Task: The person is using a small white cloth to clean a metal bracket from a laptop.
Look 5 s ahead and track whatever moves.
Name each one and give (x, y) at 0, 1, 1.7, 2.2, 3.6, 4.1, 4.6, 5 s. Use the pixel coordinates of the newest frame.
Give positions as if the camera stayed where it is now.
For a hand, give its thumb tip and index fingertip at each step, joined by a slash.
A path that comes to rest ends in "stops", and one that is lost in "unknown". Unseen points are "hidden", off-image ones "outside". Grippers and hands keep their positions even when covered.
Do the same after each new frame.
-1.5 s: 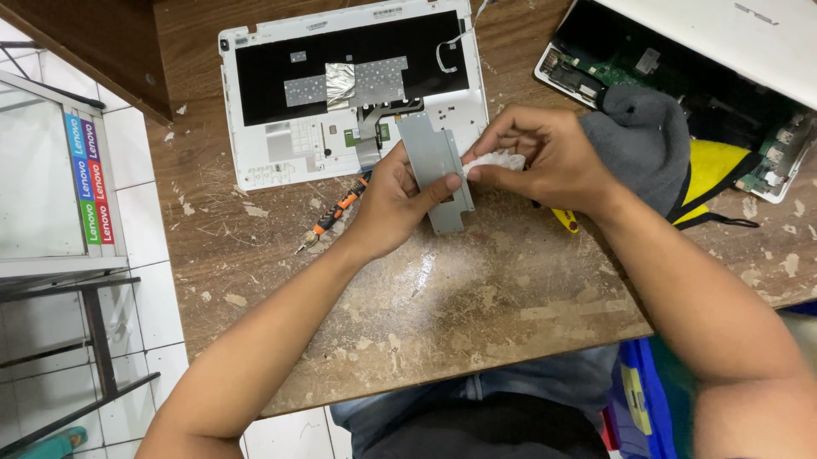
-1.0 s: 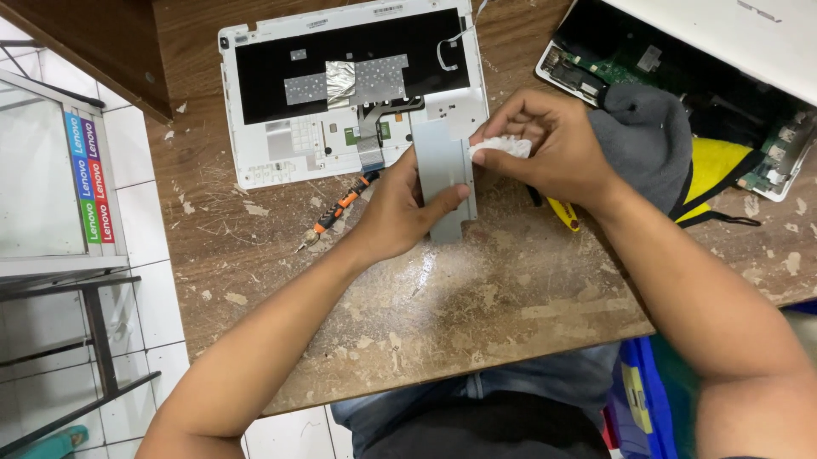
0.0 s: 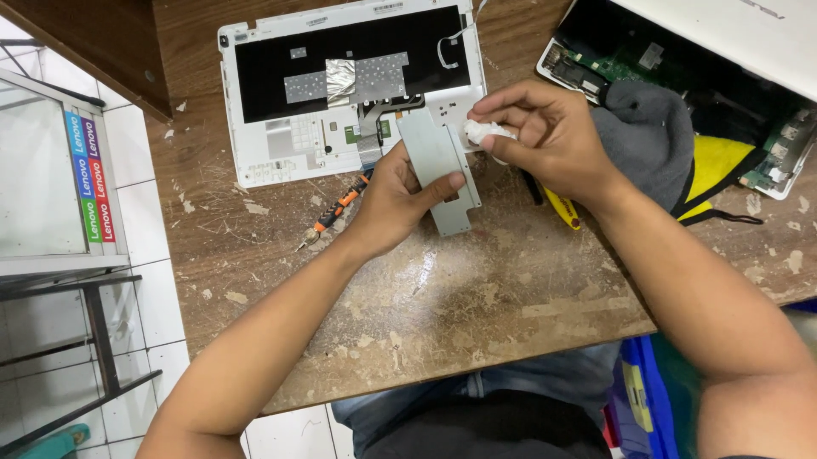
silver metal bracket: (440, 170) (432, 177) (433, 179) (430, 166) (442, 173) (431, 165) (417, 154) (437, 169)
small crumpled white cloth: (486, 133) (481, 162) (482, 166) (485, 177) (488, 155) (479, 165) (490, 174) (487, 161)
left hand: (461, 179)/(452, 138) (459, 178)/(449, 175) (463, 177)/(457, 167) (446, 153)/(441, 152) (461, 170)/(453, 162) (450, 161)/(444, 150) (430, 143)/(423, 131) (455, 176)/(448, 150)
right hand: (481, 143)/(479, 109) (478, 169)/(461, 128) (475, 172)/(470, 127) (469, 180)/(480, 178) (470, 154)/(483, 155) (467, 167)/(475, 162) (479, 182)/(475, 159) (473, 166)/(478, 151)

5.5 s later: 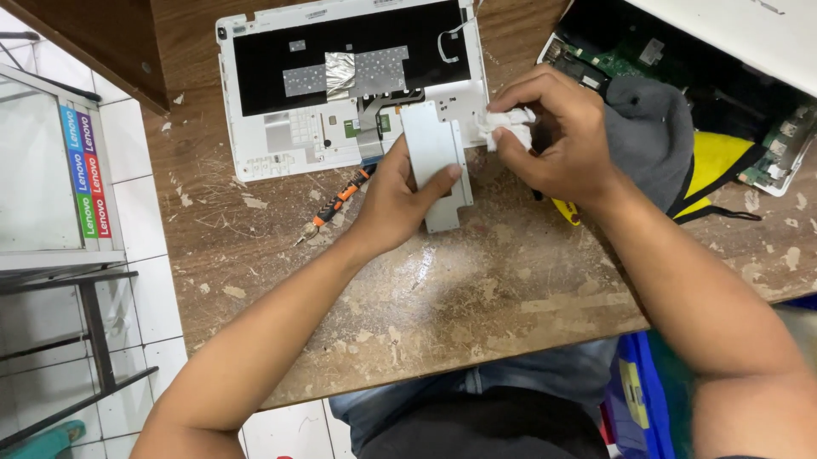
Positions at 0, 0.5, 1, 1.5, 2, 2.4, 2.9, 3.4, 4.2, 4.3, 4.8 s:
silver metal bracket: (437, 164) (426, 157) (446, 172) (421, 154) (412, 146) (412, 155) (410, 150) (411, 152) stops
small crumpled white cloth: (508, 126) (487, 179) (497, 144) (474, 169) (500, 180) (489, 169) (489, 151) (491, 158) (498, 168) (511, 177) (499, 163)
left hand: (459, 171)/(448, 130) (449, 155)/(443, 136) (458, 177)/(467, 153) (438, 145)/(439, 135) (423, 134)/(415, 134) (435, 146)/(426, 148) (427, 139)/(422, 143) (432, 149)/(426, 152) (437, 148)/(426, 150) (439, 148)/(427, 150) (440, 150)/(433, 151)
right hand: (493, 125)/(496, 109) (466, 182)/(467, 180) (475, 138)/(472, 135) (455, 167)/(451, 161) (477, 180)/(484, 183) (472, 171)/(478, 170) (473, 147)/(479, 146) (467, 157)/(470, 154) (474, 176)/(469, 177) (484, 182)/(478, 187) (469, 165)/(467, 165)

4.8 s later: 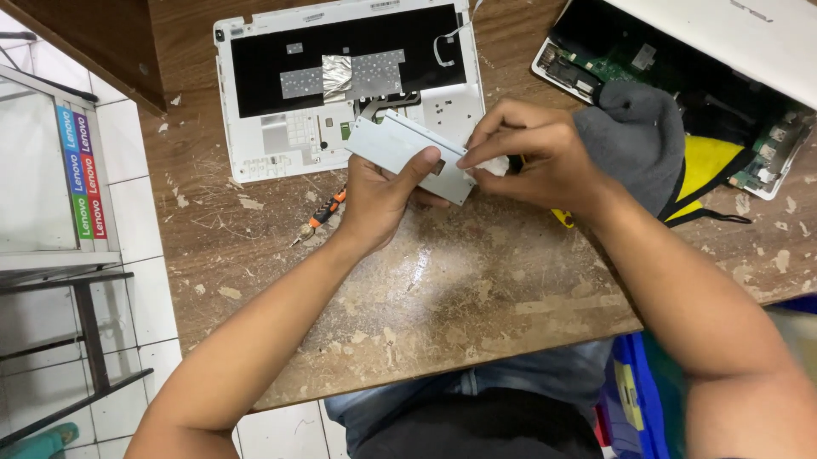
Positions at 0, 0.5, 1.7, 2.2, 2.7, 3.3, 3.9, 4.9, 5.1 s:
silver metal bracket: (411, 157) (412, 159) (410, 158) (409, 157) (399, 146) stops
small crumpled white cloth: (493, 166) (493, 167) (505, 157) (508, 155) (501, 164) (503, 143) (482, 173) (504, 139) (490, 170)
left hand: (435, 153)/(429, 154) (435, 151)/(431, 153) (431, 149)/(423, 157) (425, 150)/(419, 161) (417, 143)/(412, 140) (430, 153)/(423, 137) (426, 149)/(415, 134) stops
right hand: (463, 168)/(461, 168) (465, 169)/(461, 170) (479, 158)/(477, 163) (485, 157)/(482, 164) (480, 166)/(477, 166) (475, 148)/(482, 139) (466, 179)/(478, 164) (486, 143)/(506, 139) (481, 178)/(492, 169)

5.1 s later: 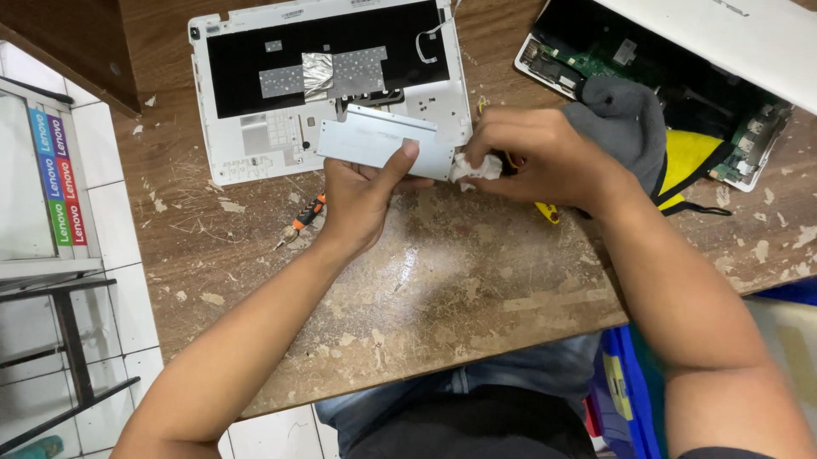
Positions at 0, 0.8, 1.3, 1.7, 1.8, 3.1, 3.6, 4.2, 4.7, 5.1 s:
silver metal bracket: (387, 143) (404, 154) (404, 155) (404, 156) (404, 157) (400, 148) (407, 148) (438, 188) (440, 184) (439, 179)
small crumpled white cloth: (476, 168) (484, 136) (483, 146) (482, 146) (483, 145) (467, 167) (460, 162) (444, 165) (458, 141) (467, 125)
left hand: (415, 150)/(404, 131) (437, 168)/(433, 159) (435, 167)/(431, 157) (432, 165)/(426, 150) (427, 161)/(426, 150) (404, 151)/(401, 114) (424, 166)/(418, 113) (440, 199)/(460, 172) (431, 173)/(461, 215) (423, 180)/(449, 216)
right hand: (467, 177)/(478, 167) (467, 136)/(484, 129) (460, 150)/(472, 140) (460, 150)/(465, 137) (460, 150)/(463, 136) (463, 173)/(450, 167) (468, 165)/(442, 149) (443, 172)/(438, 161) (452, 149)/(456, 137) (453, 134)/(466, 122)

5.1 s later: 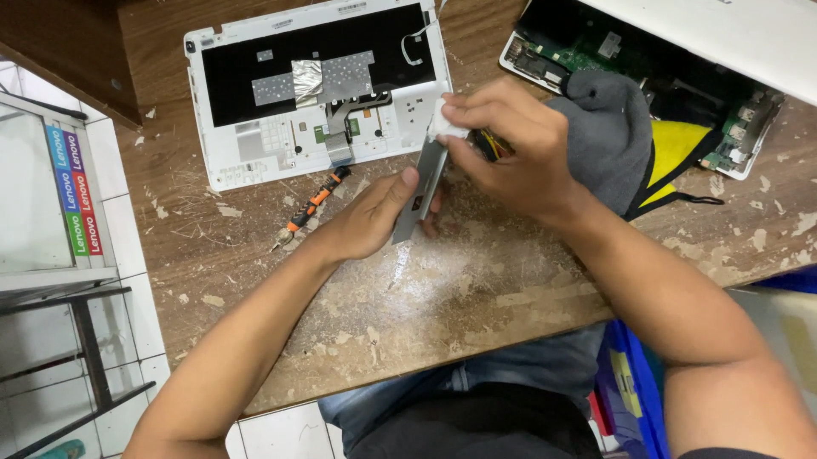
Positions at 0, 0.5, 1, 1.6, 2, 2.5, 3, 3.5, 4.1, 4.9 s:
silver metal bracket: (424, 176) (413, 170) (408, 167) (409, 169) (400, 164) (406, 166) (392, 160) (374, 154) (392, 164) (393, 166)
small crumpled white cloth: (447, 122) (441, 126) (436, 140) (451, 117) (458, 142) (440, 141) (420, 172) (425, 191) (437, 151) (430, 146)
left hand: (406, 177)/(437, 213) (394, 166)/(437, 200) (387, 160)/(442, 194) (386, 158)/(435, 169) (376, 151)/(431, 177) (375, 151)/(427, 141) (370, 149)/(420, 130) (354, 139)/(406, 129) (361, 153)/(426, 148) (366, 134)/(404, 133)
right hand: (434, 132)/(445, 120) (435, 135)/(444, 126) (430, 149)/(433, 145) (448, 125)/(454, 111) (461, 141)/(449, 122) (430, 141)/(429, 129) (414, 173)/(409, 170) (419, 194)/(416, 191) (430, 152)/(424, 139) (426, 147)/(414, 135)

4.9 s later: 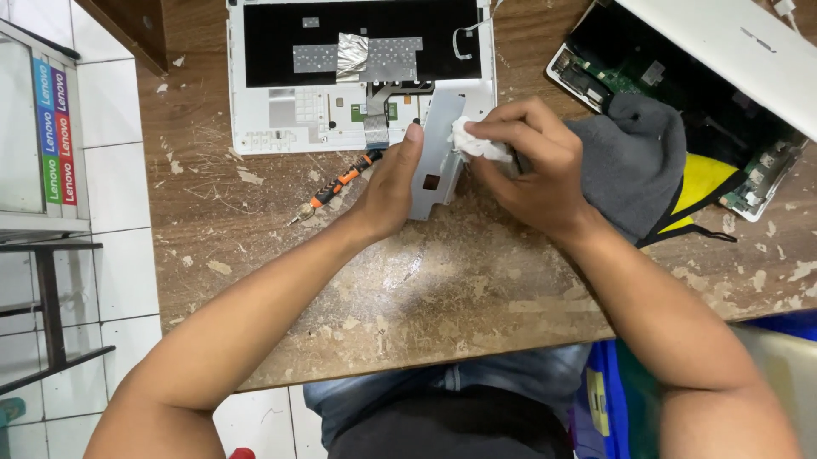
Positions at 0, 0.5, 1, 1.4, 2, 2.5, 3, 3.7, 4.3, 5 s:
silver metal bracket: (438, 156) (446, 164) (435, 149) (428, 144) (409, 137) (410, 129) (422, 134) (409, 128) (413, 131) (428, 149)
small crumpled white cloth: (477, 142) (481, 136) (433, 192) (429, 183) (436, 179) (422, 190) (426, 172) (425, 184) (444, 170) (460, 150)
left hand: (429, 117)/(448, 125) (431, 143)/(465, 182) (417, 128)/(473, 152) (421, 118)/(471, 152) (390, 107)/(447, 114) (373, 104)/(442, 100) (415, 112)/(463, 108) (375, 104)/(445, 119) (386, 108)/(456, 119) (431, 116)/(447, 112)
right hand: (471, 142)/(465, 127) (478, 135)/(471, 122) (439, 184)/(426, 183) (439, 186)/(427, 182) (446, 177)/(430, 171) (433, 187)/(414, 185) (431, 169)/(418, 161) (436, 186)/(423, 180) (447, 174)/(432, 160) (460, 154)/(449, 138)

